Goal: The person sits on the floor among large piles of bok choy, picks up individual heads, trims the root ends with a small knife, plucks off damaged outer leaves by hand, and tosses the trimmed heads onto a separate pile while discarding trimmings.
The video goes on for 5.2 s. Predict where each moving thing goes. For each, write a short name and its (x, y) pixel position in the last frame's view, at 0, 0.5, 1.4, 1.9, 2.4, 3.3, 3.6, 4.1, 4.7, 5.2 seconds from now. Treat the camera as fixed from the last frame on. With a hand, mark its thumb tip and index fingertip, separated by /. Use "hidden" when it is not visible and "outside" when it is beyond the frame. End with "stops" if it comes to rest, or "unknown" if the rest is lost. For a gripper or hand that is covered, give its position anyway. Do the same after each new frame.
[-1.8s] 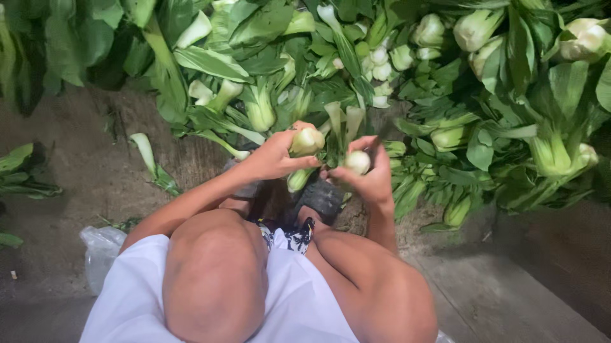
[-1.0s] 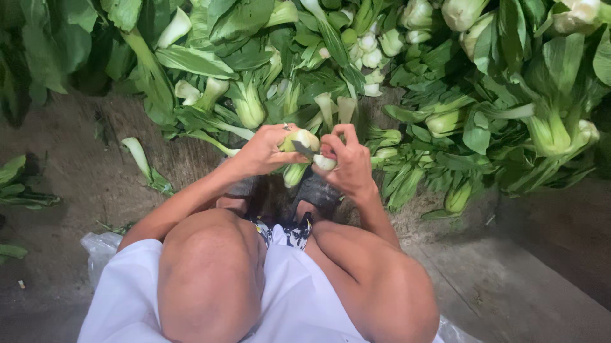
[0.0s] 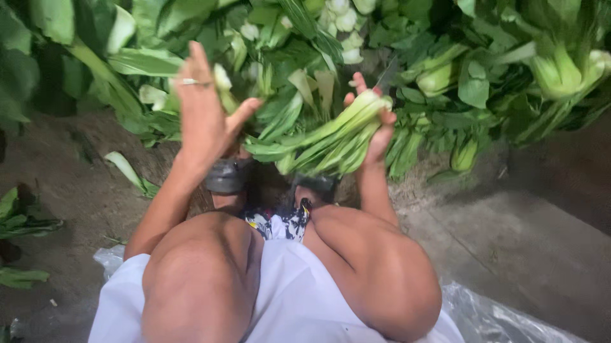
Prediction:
small red-handled knife: (384, 81) (408, 97) (355, 110) (359, 116) (359, 117) (292, 129) (297, 131) (363, 83) (327, 83) (332, 80)
small bok choy head: (363, 133) (384, 142) (348, 144) (347, 143) (346, 146) (307, 147) (312, 146) (358, 127) (329, 129) (336, 121)
small bok choy head: (355, 112) (373, 123) (327, 138) (326, 138) (324, 140) hidden hidden (331, 136) (310, 130) (323, 126)
ragged pale bok choy head: hidden hidden (300, 124) (286, 149) stops
plump bok choy head: (216, 98) (216, 98) (216, 98) (221, 105) (206, 70) (273, 110) (278, 119) stops
left hand: (245, 97)/(243, 65) (286, 174)/(291, 169) (294, 130)/(303, 116) (220, 108)/(235, 90) (178, 60)/(228, 47) (287, 138)/(286, 115) (290, 151)/(288, 123) (274, 114)/(289, 91) (295, 138)/(283, 88) (289, 123)/(285, 77)
right hand: (388, 108)/(373, 81) (408, 130)/(401, 102) (328, 148)/(350, 87) (326, 148)/(356, 90) (325, 148)/(351, 86) (299, 147)/(297, 94) (302, 146)/(303, 99) (347, 144)/(331, 95) (326, 139)/(303, 109) (342, 127)/(313, 111)

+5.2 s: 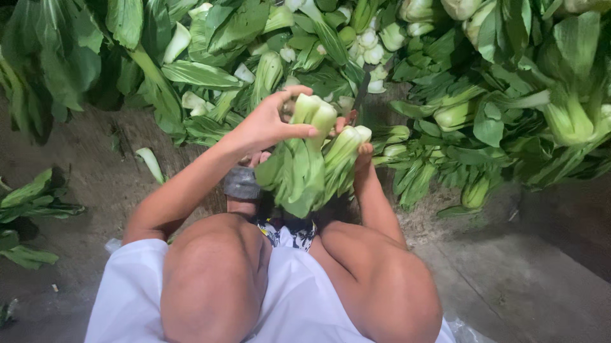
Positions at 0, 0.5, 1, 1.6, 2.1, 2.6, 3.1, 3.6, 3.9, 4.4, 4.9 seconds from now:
small red-handled knife: (357, 103) (356, 112) (367, 72) (341, 96) (307, 128) (326, 128) (348, 137) (349, 136) (350, 136) (366, 122) (379, 101)
small bok choy head: (357, 141) (358, 142) (350, 116) outside hidden hidden hidden hidden hidden hidden hidden
small bok choy head: (344, 144) (337, 127) (328, 106) outside hidden hidden hidden hidden hidden hidden hidden
plump bok choy head: (310, 129) (333, 152) (309, 99) outside hidden hidden hidden hidden hidden hidden hidden
left hand: (317, 135)/(316, 94) (297, 103)/(282, 53) (324, 163)/(332, 97) (16, 139)/(7, 130) (43, 281)/(4, 188) (114, 214)/(107, 110) (173, 217)/(168, 131) (188, 210)/(186, 145) (220, 197)/(218, 151) (246, 125)/(233, 99) (269, 78)/(250, 46)
right hand: (362, 146)/(336, 129) (361, 136)/(339, 120) (336, 116)/(339, 95) (327, 114)/(322, 105) (295, 140)/(293, 131) (312, 144)/(310, 136) (337, 147)/(330, 142) (340, 144)/(333, 141) (341, 144)/(334, 139) (354, 132)/(345, 130) (367, 116)/(356, 114)

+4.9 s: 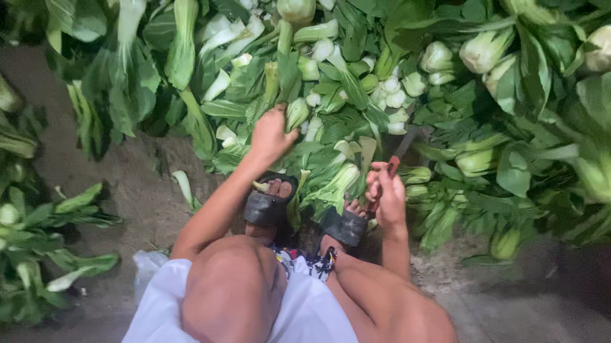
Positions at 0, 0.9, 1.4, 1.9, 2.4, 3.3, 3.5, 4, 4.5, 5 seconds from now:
small red-handled knife: (398, 155) (328, 173) (361, 167) (365, 177) (427, 162) (413, 164) (421, 173) (433, 166) (396, 159) (360, 153)
slender bok choy head: (296, 114) (315, 165) (326, 177) (336, 183) (390, 197) (377, 198) (385, 200) (389, 198) (379, 185) (361, 174)
thin bok choy head: hidden hidden hidden hidden hidden hidden hidden (368, 83) (350, 135) (343, 150)
left hand: (297, 130)/(284, 103) (323, 185)/(325, 165) (333, 193)/(336, 172) (328, 189)/(329, 165) (288, 156)/(291, 146) (309, 147)/(312, 141) (281, 146)/(283, 139) (383, 100)/(368, 87) (357, 152)/(354, 119) (341, 167)/(342, 141)
right hand: (386, 169)/(376, 165) (333, 176)/(344, 178) (362, 180)/(347, 173) (347, 191)/(352, 178) (411, 195)/(395, 175) (399, 195)/(380, 171) (406, 203)/(388, 178) (403, 202)/(400, 174) (362, 189)/(383, 174) (350, 181)/(370, 164)

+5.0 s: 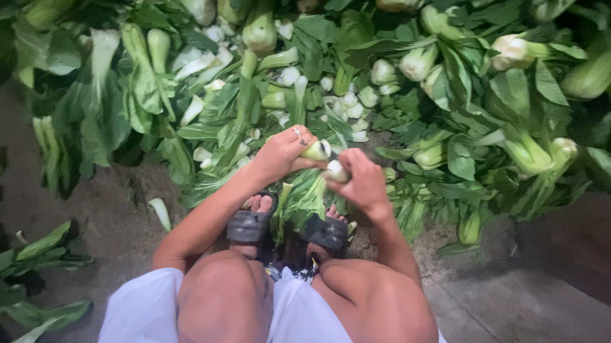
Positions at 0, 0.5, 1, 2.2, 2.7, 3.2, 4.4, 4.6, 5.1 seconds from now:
small red-handled knife: (331, 152) (384, 174) (411, 164) (386, 141) (348, 119) (298, 157) (451, 193) (479, 200) (441, 197)
slender bok choy head: (335, 171) (370, 197) (388, 184) (364, 160) (328, 149) hidden hidden hidden hidden
thin bok choy head: (316, 151) (291, 138) hidden hidden hidden hidden hidden hidden hidden
heap of loose bok choy leaves: (248, 133) (248, 133) (261, 140) (164, 33) (163, 99) stops
light green bok choy head: hidden hidden hidden hidden hidden hidden (420, 169) (420, 169) (409, 183)
left hand: (317, 166)/(314, 142) (304, 143)/(303, 135) (334, 204)/(354, 187) (166, 25)/(167, 16) (283, 168)/(288, 148) (23, 244)/(26, 222) (242, 174)/(249, 174) (266, 180)/(272, 182) (316, 201)/(316, 189)
right hand: (326, 179)/(341, 162) (365, 200)/(368, 184) (387, 177)/(390, 169) (364, 149)/(366, 143) (332, 137)/(330, 129) (287, 173)/(287, 167) (357, 182)/(356, 174) (473, 191)/(475, 189) (405, 204)/(418, 197)

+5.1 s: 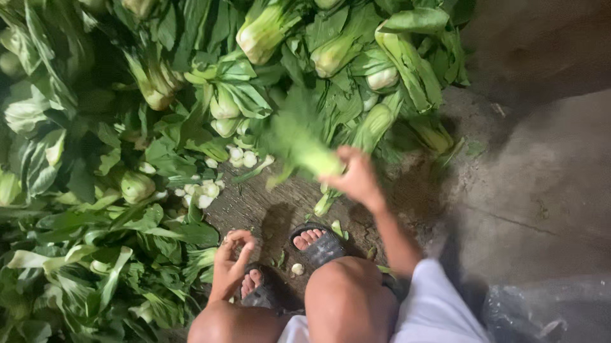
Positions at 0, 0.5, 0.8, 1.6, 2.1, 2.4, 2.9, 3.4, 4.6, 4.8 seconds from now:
small red-handled knife: (316, 157) (290, 184) (276, 199) (264, 224) (277, 204) (284, 174) (314, 153) (377, 135) (260, 219) (249, 230)
light green bok choy head: (315, 157) (277, 217) (270, 221) (254, 223) (267, 216) (287, 212) (311, 190) (368, 154) (278, 223) (269, 231)
left hand: (253, 246)/(248, 235) (284, 236)/(270, 201) (285, 235)/(271, 210) (269, 236)/(258, 219) (257, 218)/(263, 199) (255, 213)/(267, 213) (236, 230)/(228, 224) (252, 231)/(237, 216) (263, 232)/(246, 208) (262, 233)/(247, 210)
right hand: (321, 178)/(331, 161) (275, 232)/(275, 205) (271, 231)/(271, 204) (265, 222)/(285, 212) (272, 225)/(275, 210) (281, 215)/(277, 199) (305, 198)/(302, 180) (353, 155)/(372, 144) (273, 229)/(268, 212) (259, 241)/(255, 219)

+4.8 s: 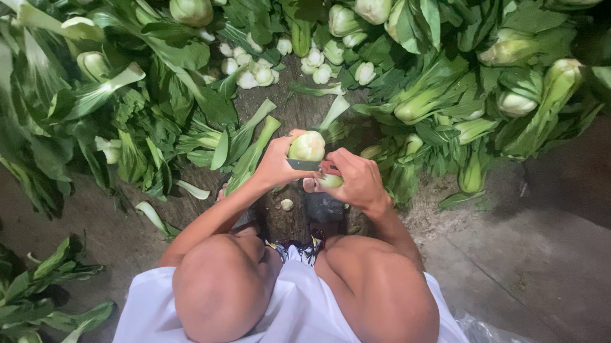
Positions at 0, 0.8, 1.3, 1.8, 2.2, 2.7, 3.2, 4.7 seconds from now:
small red-handled knife: (313, 166) (318, 152) (321, 144) (371, 104) (358, 118) (339, 137) (414, 184) (319, 161)
light green bok choy head: (330, 180) (358, 152) (338, 151) (353, 134) (396, 89) (200, 172) hidden hidden
round bok choy head: (306, 150) (304, 157) (296, 157) (267, 106) (260, 77) (186, 151) hidden hidden
green bok choy head: hidden hidden hidden hidden hidden hidden (404, 164) (304, 156)
left hand: (319, 175)/(314, 142) (311, 190)/(308, 146) (304, 183)/(302, 144) (284, 121)/(263, 88) (280, 99)/(263, 66) (209, 168)/(216, 150) (45, 218)/(42, 199) (312, 171)/(308, 147)
right hand: (315, 182)/(327, 161) (346, 160)/(360, 143) (335, 159)/(336, 139) (353, 129)/(357, 110) (386, 76)/(399, 59) (337, 161)/(344, 149) (391, 179)/(408, 184) (333, 166)/(337, 165)

